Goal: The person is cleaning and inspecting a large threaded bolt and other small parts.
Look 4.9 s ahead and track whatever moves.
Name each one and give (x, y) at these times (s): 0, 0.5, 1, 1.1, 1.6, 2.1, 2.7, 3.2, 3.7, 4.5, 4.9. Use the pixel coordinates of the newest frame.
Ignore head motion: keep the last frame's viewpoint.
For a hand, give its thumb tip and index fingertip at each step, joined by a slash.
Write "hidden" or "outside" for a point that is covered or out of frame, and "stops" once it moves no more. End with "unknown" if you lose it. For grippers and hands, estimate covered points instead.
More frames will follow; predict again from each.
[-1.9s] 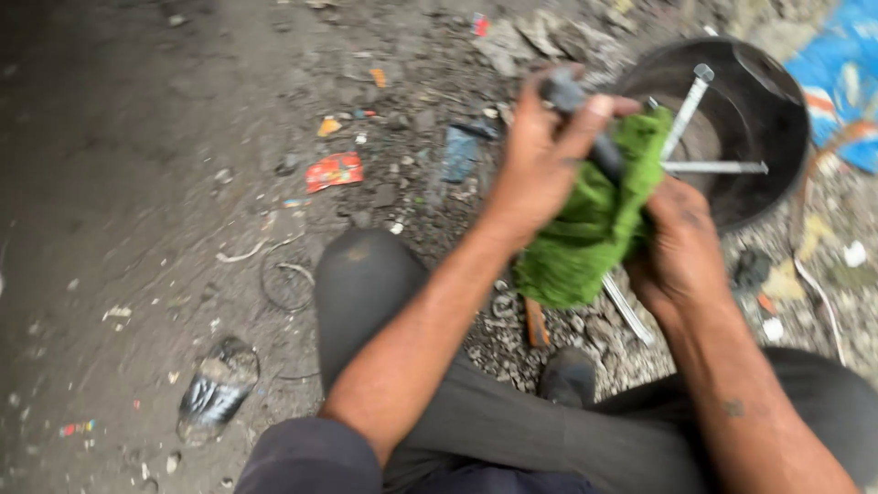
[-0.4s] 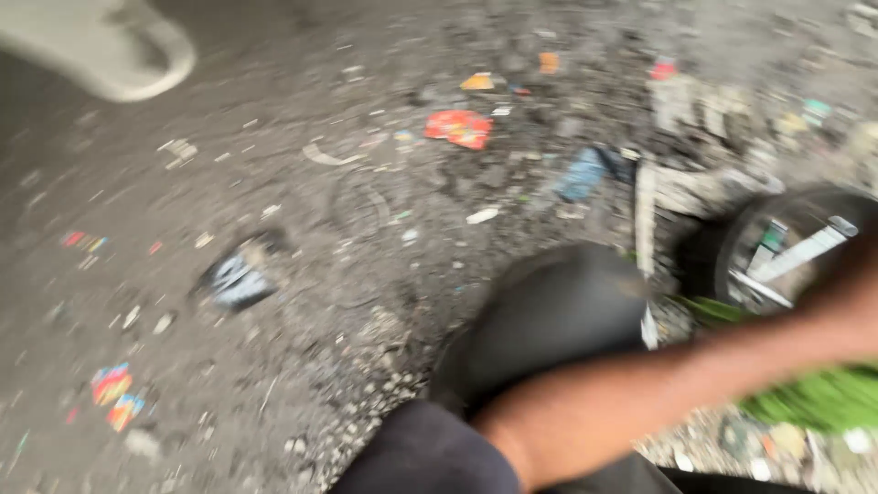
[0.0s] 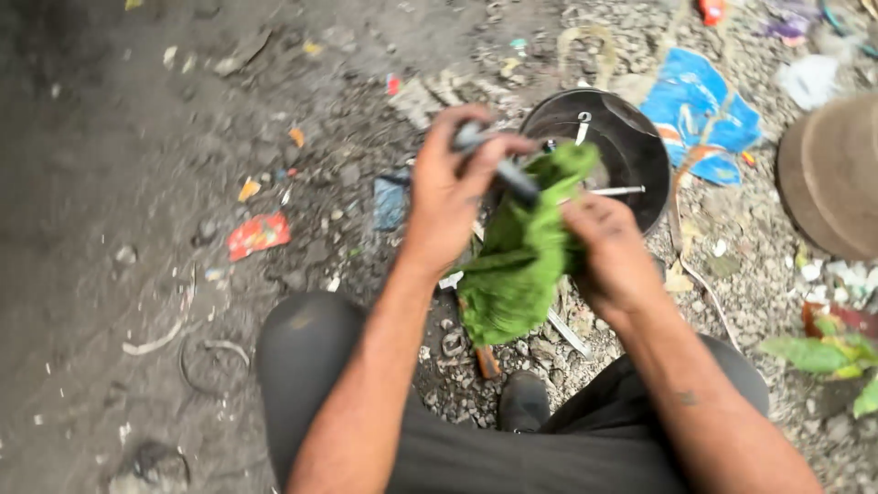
large threaded steel bolt: (497, 163) (509, 195) (469, 175) (466, 174) (471, 177) (494, 186) (504, 191) (481, 175) (477, 173) (492, 186) (496, 171)
green cloth rag: (524, 254) (510, 267) (516, 231) (515, 231) (503, 238) (506, 252) (521, 248) (502, 238) (512, 231) (502, 249) (502, 250)
left hand: (503, 142)/(502, 120) (507, 174)/(492, 158) (450, 145)/(441, 121) (446, 144)/(436, 120) (462, 153)/(447, 134) (498, 180)/(484, 143) (503, 188)/(483, 159) (475, 167)/(458, 134) (463, 158)/(447, 135) (507, 190)/(493, 165) (502, 176)/(500, 165)
right hand: (562, 203)/(546, 196) (540, 194)/(519, 207) (558, 179)/(525, 177) (556, 181)/(522, 181) (513, 210)/(502, 193) (538, 194)/(516, 210) (546, 185)/(523, 199) (547, 191)/(524, 192) (556, 184)/(527, 186) (521, 197)/(494, 218) (533, 185)/(498, 198)

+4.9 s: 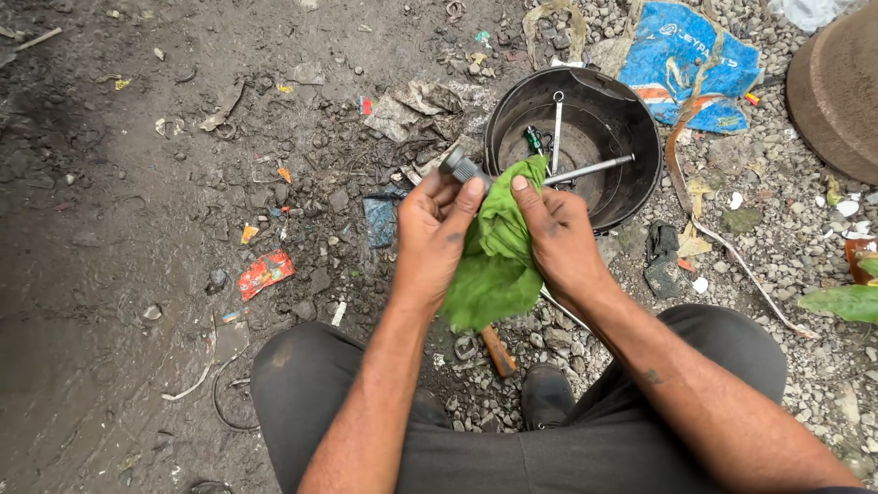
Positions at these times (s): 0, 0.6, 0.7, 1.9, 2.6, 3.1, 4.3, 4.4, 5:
large threaded steel bolt: (476, 178) (484, 183) (486, 177) (472, 193) (479, 199) hidden (460, 198) (460, 197) (490, 191)
green cloth rag: (497, 254) (495, 279) (505, 251) (506, 245) (541, 179) (510, 214) (538, 214) (515, 218) (522, 233)
left hand: (481, 183)/(481, 171) (488, 197)/(491, 176) (493, 193)/(494, 179) (491, 209)/(487, 180) (489, 214)/(484, 178) (465, 233)/(481, 199) (471, 207)/(468, 185) (471, 208)/(469, 184) (482, 211)/(466, 180)
right hand: (518, 186)/(488, 203) (520, 190)/(497, 205) (524, 181)/(498, 199) (511, 200)/(505, 189) (585, 145)/(551, 147) (510, 189)/(506, 176) (596, 140)/(539, 155) (548, 166)/(516, 171) (550, 170)/(534, 172)

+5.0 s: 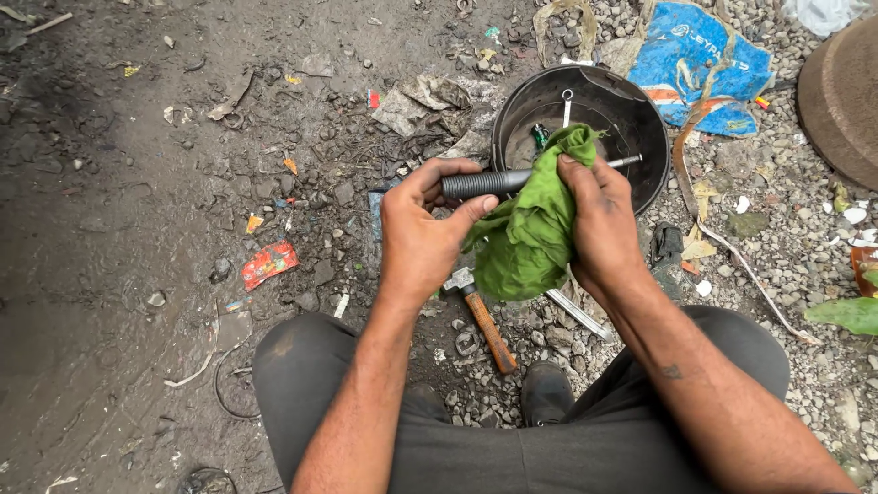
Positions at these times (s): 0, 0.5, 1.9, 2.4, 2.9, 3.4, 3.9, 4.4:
large threaded steel bolt: (501, 182) (497, 186) (490, 206) (495, 194) (485, 195) (476, 196) (452, 193) (468, 202)
green cloth rag: (532, 226) (524, 263) (553, 183) (563, 177) (529, 251) (539, 238) (493, 226) (517, 241)
left hand: (493, 203)/(477, 170) (502, 200)/(491, 172) (496, 191)/(508, 178) (497, 196)/(504, 181) (500, 222)/(494, 214) (470, 178)/(468, 192) (417, 161)/(435, 192) (452, 171)/(455, 193)
right hand: (563, 163)/(546, 165) (553, 178)/(529, 184) (594, 142)/(557, 145) (608, 135)/(573, 143) (520, 206)/(518, 201) (549, 167)/(528, 185) (506, 209)/(504, 179) (512, 201)/(500, 216)

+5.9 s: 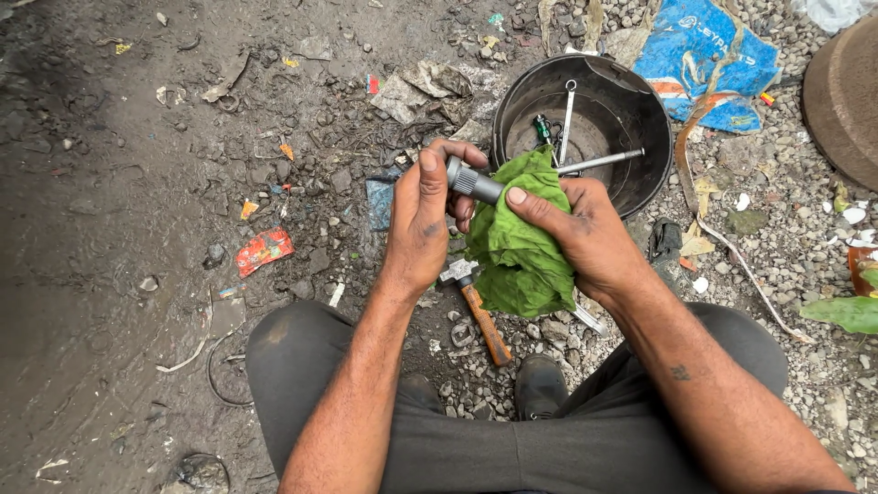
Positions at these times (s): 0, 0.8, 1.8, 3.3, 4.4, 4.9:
large threaded steel bolt: (488, 191) (503, 176) (452, 156) (439, 176) (442, 173) (461, 181)
green cloth rag: (521, 240) (529, 249) (533, 218) (532, 237) (519, 224) (521, 234)
left hand: (425, 154)/(480, 169) (516, 199)/(517, 168) (434, 152)/(439, 138) (434, 150)/(454, 147) (479, 177)/(476, 160) (497, 185)/(495, 175)
right hand: (516, 196)/(498, 204) (546, 172)/(521, 194) (533, 185)/(522, 176) (565, 150)/(547, 170) (524, 193)/(520, 171) (518, 193)/(514, 181)

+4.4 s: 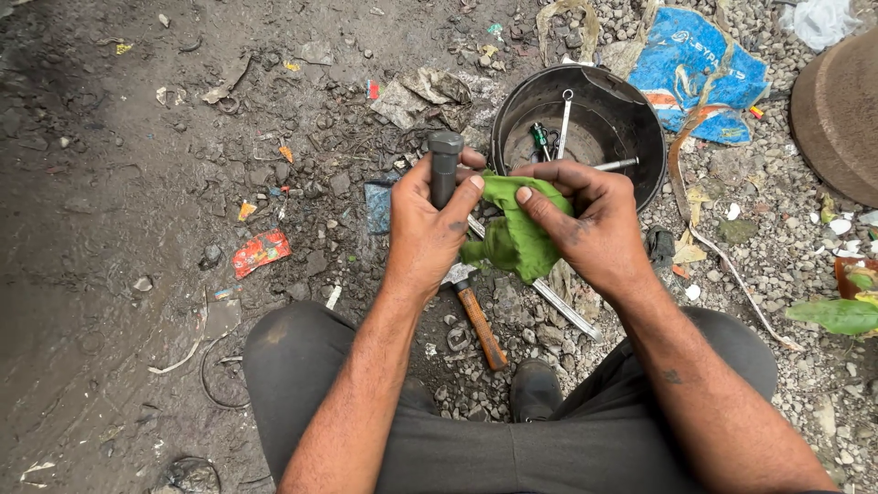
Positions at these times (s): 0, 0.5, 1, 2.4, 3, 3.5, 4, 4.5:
large threaded steel bolt: (443, 176) (462, 184) (463, 185) (443, 181) stops
green cloth rag: (519, 228) (521, 237) (528, 246) (511, 252) (508, 252) (506, 253) (499, 255) (489, 253)
left hand: (480, 181)/(477, 163) (498, 188)/(495, 178) (504, 201)/(495, 196) (420, 148)/(463, 147) (421, 148)/(464, 147) (423, 151)/(460, 148) (434, 153)/(459, 149) (433, 154)/(450, 152)
right hand: (524, 196)/(520, 175) (518, 197)/(514, 185) (517, 197)/(514, 186) (491, 230)/(493, 214) (484, 238)/(491, 224) (486, 232)/(487, 217) (483, 236)/(485, 224) (486, 234)/(478, 224)

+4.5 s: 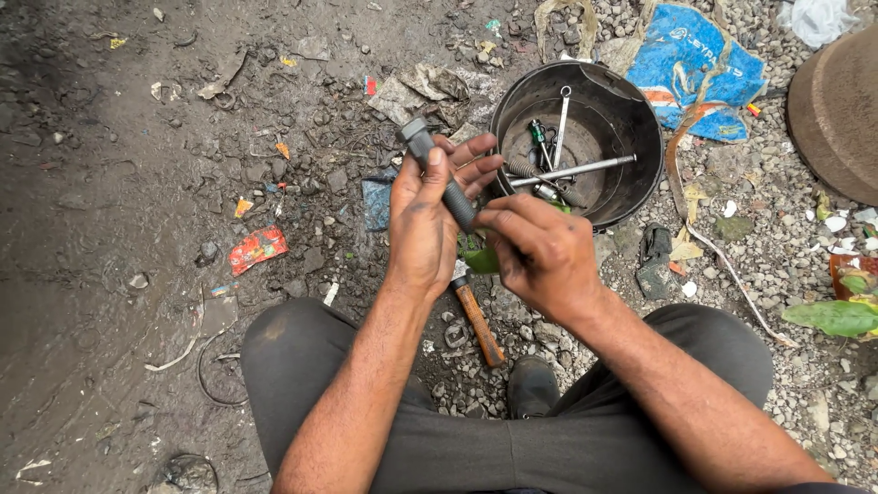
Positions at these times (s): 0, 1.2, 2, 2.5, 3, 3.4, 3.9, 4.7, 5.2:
large threaded steel bolt: (443, 178) (441, 173) (442, 170) (455, 162) (454, 165) (452, 165) (459, 174) (449, 181) (439, 177)
green cloth rag: (491, 251) (504, 252) (503, 247) (508, 251) (506, 251) (497, 253) (510, 240) (468, 284) (461, 283)
left hand: (437, 150)/(453, 148) (419, 145)/(456, 136) (421, 143)/(448, 118) (438, 149)/(451, 115) (452, 154)/(441, 125) (458, 158)/(440, 133) (458, 157)/(457, 136) (430, 167)/(435, 152) (418, 164)/(423, 156)
right hand: (489, 232)/(481, 222) (491, 231)/(490, 216) (494, 226)/(491, 213) (500, 212)/(504, 201) (495, 218)/(501, 205) (484, 229)/(486, 217) (499, 212)/(505, 200) (453, 248)/(449, 237) (447, 250)/(449, 242)

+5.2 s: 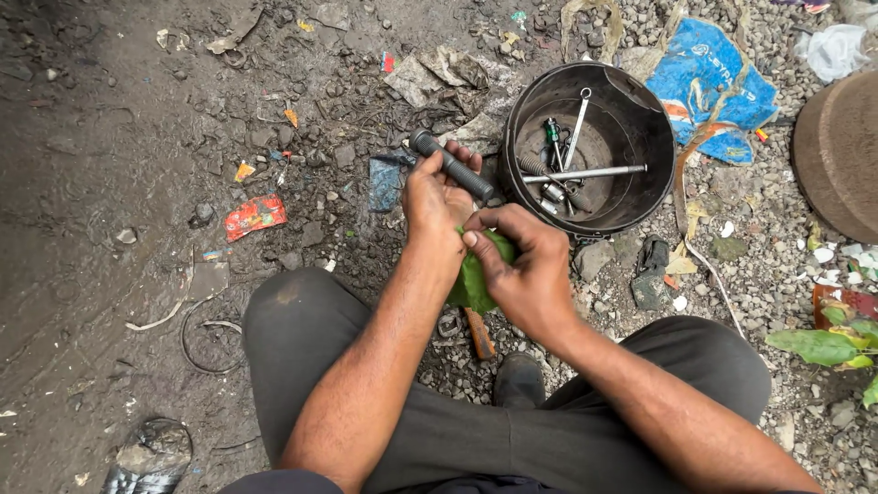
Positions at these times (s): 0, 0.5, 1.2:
right hand: (466, 239)/(469, 231) (457, 254)/(459, 247) (460, 254)/(464, 246)

